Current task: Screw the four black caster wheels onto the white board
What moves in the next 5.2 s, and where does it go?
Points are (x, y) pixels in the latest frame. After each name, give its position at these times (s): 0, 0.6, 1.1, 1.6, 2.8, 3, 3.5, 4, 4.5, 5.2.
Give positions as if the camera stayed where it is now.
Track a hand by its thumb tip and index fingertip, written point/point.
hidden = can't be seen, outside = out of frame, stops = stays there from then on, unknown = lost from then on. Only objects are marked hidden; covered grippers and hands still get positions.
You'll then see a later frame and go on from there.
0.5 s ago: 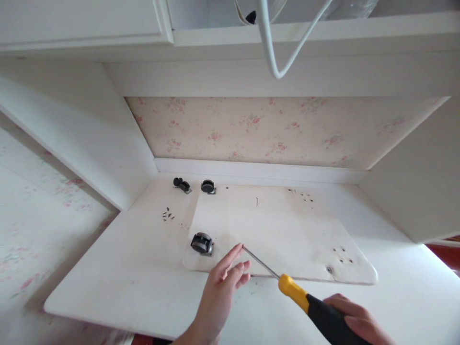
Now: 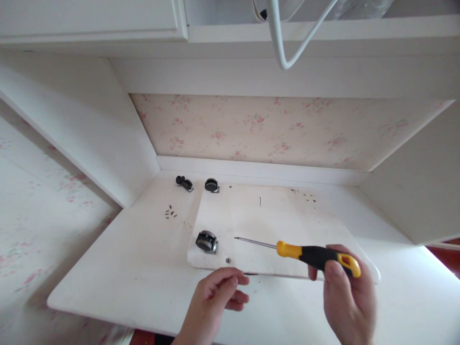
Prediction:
yellow and black screwdriver: (302, 253) (256, 222) (236, 222) (224, 214) (214, 215) (215, 215) (213, 216) (217, 215) stops
small dark screw: (236, 238) (216, 241) hidden hidden hidden hidden hidden hidden hidden hidden
left hand: (239, 273)/(242, 273) (188, 260)/(180, 257) (196, 252)/(186, 246) (203, 249)/(190, 239) stops
right hand: (329, 261)/(326, 251) (267, 213)/(267, 211) (239, 215)/(242, 208) (222, 199)/(229, 197) (210, 213)/(208, 208) (205, 206)/(216, 196) (206, 214)/(209, 198) (206, 210)/(217, 195) (211, 216)/(216, 200) (208, 205)/(216, 195)

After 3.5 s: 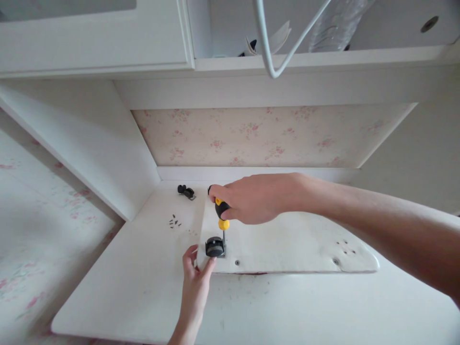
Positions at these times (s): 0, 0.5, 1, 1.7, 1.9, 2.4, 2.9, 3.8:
right hand: (218, 214)/(217, 200) (218, 210)/(224, 198) (223, 216)/(224, 202) (219, 206)/(223, 198) (220, 206)/(225, 196) (218, 208)/(225, 202) (219, 204)/(234, 199) (221, 214)/(228, 203)

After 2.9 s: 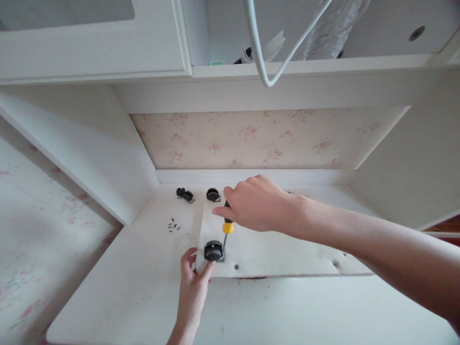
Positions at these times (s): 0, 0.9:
right hand: (217, 209)/(232, 204) (219, 220)/(226, 208)

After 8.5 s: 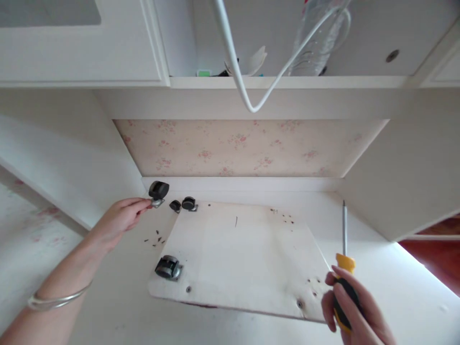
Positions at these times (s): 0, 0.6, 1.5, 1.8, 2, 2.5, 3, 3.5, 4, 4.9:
yellow and black screwdriver: (346, 273) (395, 295) (387, 292) (384, 291) (385, 291) (395, 293) (424, 268) (362, 218) (342, 212) (324, 200)
black caster wheel: (158, 193) (293, 217) (291, 215) (291, 214) (292, 215) stops
left hand: (152, 202)/(152, 208) (283, 223)/(288, 232) (285, 220)/(282, 223) (285, 220)/(282, 222) (288, 220)/(283, 222) (293, 221)/(288, 224) (292, 221)/(287, 223) (292, 222)/(287, 224) (293, 221)/(289, 224) (286, 221)/(291, 222)
right hand: (339, 287)/(335, 271) (395, 325)/(381, 292) unknown

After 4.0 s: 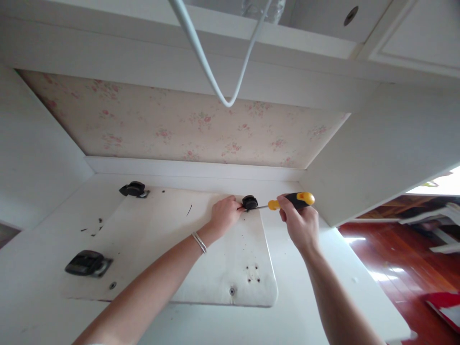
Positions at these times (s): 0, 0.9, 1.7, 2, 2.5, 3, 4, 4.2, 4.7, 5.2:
yellow and black screwdriver: (282, 202) (269, 189) (265, 190) (262, 191) (260, 187) (261, 191) (262, 186) (263, 190) (261, 188) (258, 189)
right hand: (279, 196)/(278, 205) (262, 185)/(268, 197) (263, 177)/(271, 175) (261, 180)/(268, 179) (260, 181)/(263, 173) (258, 176)/(271, 176) (261, 182)/(265, 173) (259, 181)/(272, 178) (259, 183)/(262, 173) (260, 183)/(263, 178)

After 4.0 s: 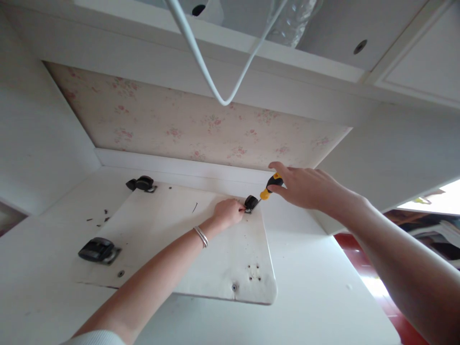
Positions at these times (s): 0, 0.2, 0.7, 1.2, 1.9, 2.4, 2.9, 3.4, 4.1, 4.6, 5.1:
yellow and black screwdriver: (270, 189) (270, 193) (268, 191) (266, 191) (268, 193) (268, 192) (267, 192) (267, 192) (260, 195) (256, 190) (256, 188)
left hand: (244, 212)/(246, 214) (245, 212)/(247, 213) (244, 211)/(246, 214) (244, 211)/(246, 214) (239, 207)/(246, 207) (236, 208)/(244, 208) (235, 207)/(243, 207) (235, 207)/(243, 206) (162, 194)/(172, 190) (70, 219)/(78, 217) (85, 222)/(89, 223)
right hand: (270, 184)/(273, 176) (268, 184)/(278, 182) (268, 185)/(270, 176) (269, 185)/(270, 182) (265, 187)/(268, 179) (262, 183)/(280, 182) (261, 185)/(278, 184) (265, 187)/(272, 185) (254, 194)/(270, 191) (255, 184)/(256, 179) (257, 184)/(260, 183)

